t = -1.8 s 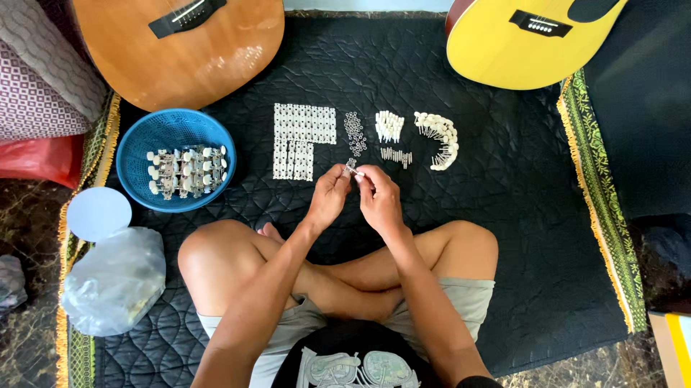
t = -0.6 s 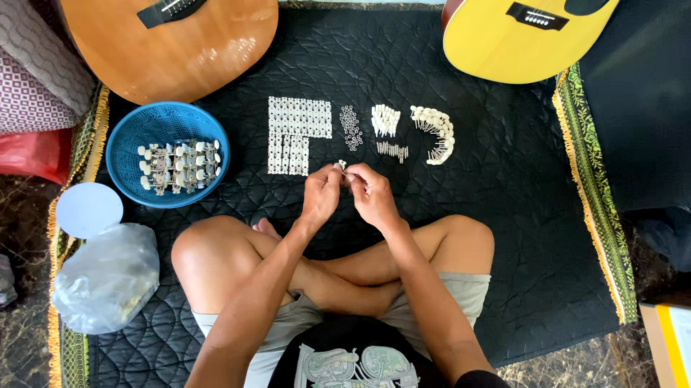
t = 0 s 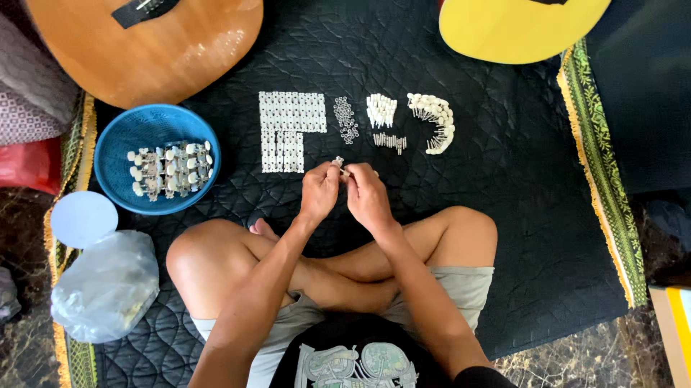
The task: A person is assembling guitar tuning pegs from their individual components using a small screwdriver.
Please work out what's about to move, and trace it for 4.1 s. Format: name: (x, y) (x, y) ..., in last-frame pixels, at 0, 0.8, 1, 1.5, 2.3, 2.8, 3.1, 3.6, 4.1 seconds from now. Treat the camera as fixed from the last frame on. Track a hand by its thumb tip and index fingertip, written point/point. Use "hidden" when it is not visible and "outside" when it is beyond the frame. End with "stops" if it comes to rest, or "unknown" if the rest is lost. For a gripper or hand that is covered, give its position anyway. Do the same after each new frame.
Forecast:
metal tuner base plate: (337, 165) (339, 166) (339, 165) (338, 166) (356, 169) (354, 176) (344, 168) (343, 162) (338, 160)
tuning key with white knob: (345, 172) (349, 154) (349, 154) (350, 157) (365, 172) (365, 180) (355, 171) (353, 165) (349, 162)
left hand: (336, 166)/(340, 182) (340, 168)/(349, 165) (340, 167)/(348, 163) (340, 169)/(347, 164) (354, 173)/(360, 173) (357, 182)/(362, 175) (343, 174)/(346, 163) (340, 169)/(342, 155) (336, 168)/(338, 153)
right hand: (348, 177)/(346, 168) (403, 155)/(402, 139) (402, 154)/(402, 141) (402, 157)/(408, 156) (357, 168)/(356, 160) (356, 174)/(354, 167) (359, 150)/(358, 145) (353, 144)/(355, 142) (360, 151)/(360, 148)

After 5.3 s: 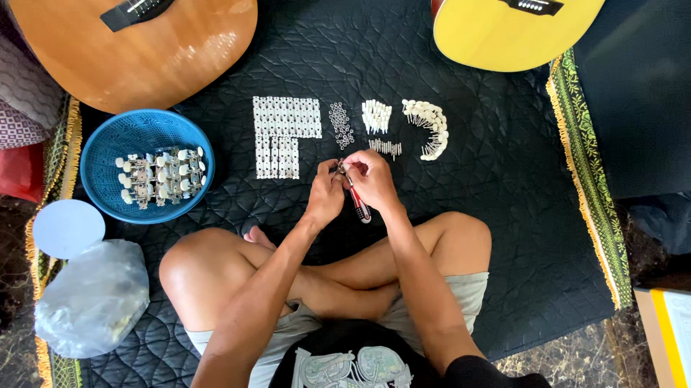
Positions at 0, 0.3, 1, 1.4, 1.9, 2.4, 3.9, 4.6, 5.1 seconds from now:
stars-and-stripes screwdriver: (358, 200) (358, 200) (358, 200) (354, 195) (377, 166) (367, 171) (366, 179) (372, 184) (372, 180)
left hand: (335, 176)/(336, 162) (335, 177)/(337, 163) (337, 176)/(341, 164) (335, 175)/(338, 164) (335, 177)/(338, 164) (335, 175)/(337, 163) (329, 173)/(327, 153) stops
right hand: (348, 166)/(345, 164) (345, 167)/(342, 163) (351, 161)/(346, 157) (346, 209)/(357, 194) (380, 174)/(381, 159) (371, 180)/(367, 164) (369, 191)/(371, 176) (369, 197)/(381, 181) (375, 192)/(381, 177)

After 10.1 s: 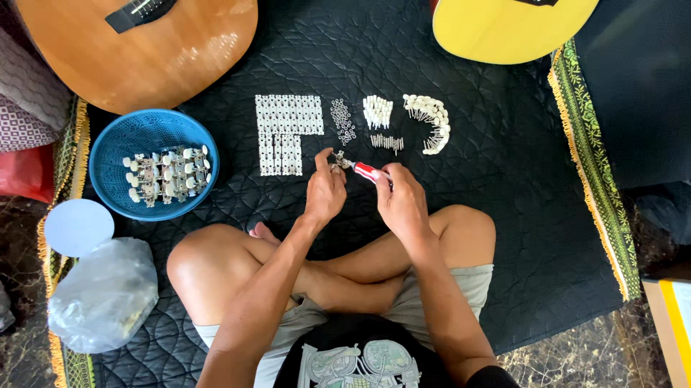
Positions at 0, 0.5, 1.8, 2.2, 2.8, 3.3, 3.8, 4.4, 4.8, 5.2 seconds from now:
metal tuner base plate: (338, 161) (339, 162) (339, 161) (338, 161) (341, 168) (342, 171) (344, 174) (342, 168) (334, 164) (337, 169)
stars-and-stripes screwdriver: (369, 172) (370, 174) (371, 174) (369, 173) (370, 173) (371, 181) (368, 187) (373, 190) (369, 195) (368, 195)
left hand: (331, 171)/(330, 149) (333, 171)/(332, 150) (334, 174)/(332, 150) (333, 173)/(333, 147) (335, 178)/(343, 155) (337, 179)/(342, 162) (340, 183)/(345, 165) (340, 173)/(346, 158) (337, 163)/(342, 159) (348, 171)/(346, 167)
right hand: (376, 175)/(381, 170) (376, 176)/(380, 167) (375, 184)/(383, 170) (373, 183)/(380, 168) (377, 179)/(383, 170) (378, 185)/(383, 181) (364, 197)/(373, 187) (382, 181)/(371, 198) (370, 202)/(377, 200) (367, 208)/(378, 196)

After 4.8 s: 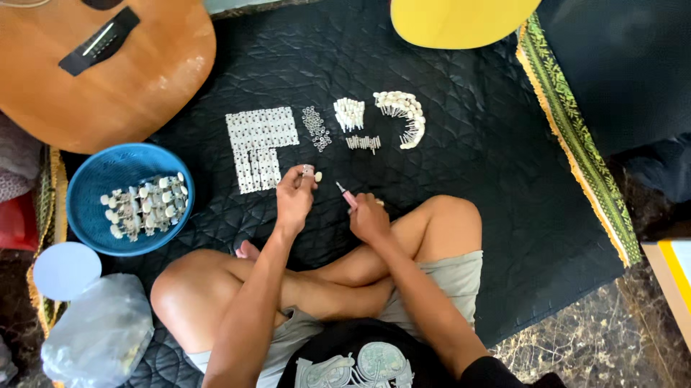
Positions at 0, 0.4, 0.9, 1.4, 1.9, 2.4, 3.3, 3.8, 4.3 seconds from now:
metal tuner base plate: (307, 176) (312, 180) (313, 186) (315, 187) (318, 177) stops
tuning key with white knob: (317, 177) (322, 180) (322, 173) (326, 178) (328, 164) (333, 163) (331, 169) stops
tuning key with white knob: (407, 145) (407, 145) (407, 145) (408, 145) (396, 144) (330, 174) (325, 180) (325, 185) (323, 189)
left hand: (309, 174)/(315, 169) (323, 180)/(321, 176) (317, 185)/(315, 169) (317, 180)/(319, 180) (320, 184)/(326, 171) (323, 182)/(330, 167) (318, 183)/(329, 174) (312, 180)/(324, 184) (311, 183)/(325, 181)
right hand: (351, 207)/(358, 204) (349, 213)/(359, 200) (416, 153)/(416, 142) (414, 150)/(410, 142) (401, 149)/(398, 143) (335, 176)/(328, 170) (330, 182)/(323, 182) (325, 185)/(317, 180) (323, 190)/(317, 184)

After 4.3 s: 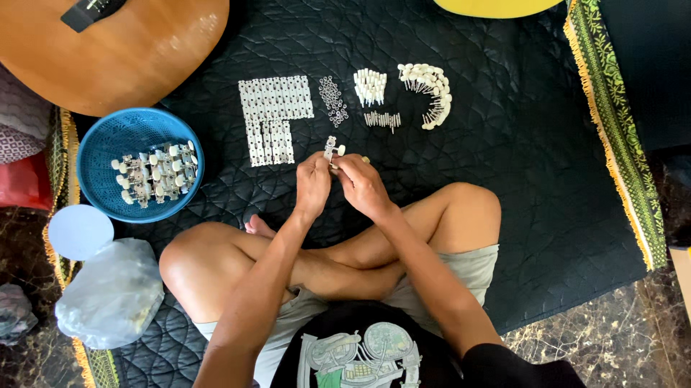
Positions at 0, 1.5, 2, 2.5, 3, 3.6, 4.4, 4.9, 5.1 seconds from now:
tuning key with white knob: (335, 168) (337, 168) (337, 166) (338, 169) (337, 173) (336, 170) (342, 164) (348, 160) (348, 160)
left hand: (323, 160)/(337, 159) (327, 161)/(339, 157) (324, 160)/(341, 154) (331, 161)/(341, 155) (327, 166)/(337, 159) (325, 163)/(334, 155) (328, 159)/(340, 153) (341, 167)/(344, 148) (340, 167)/(343, 147)
right hand: (334, 169)/(328, 162) (338, 167)/(337, 168) (338, 164)/(337, 168) (339, 165)/(337, 168) (337, 170)/(336, 173) (341, 163)/(334, 171) (382, 134)/(380, 140) (393, 131)/(401, 130) (396, 133)/(401, 132)

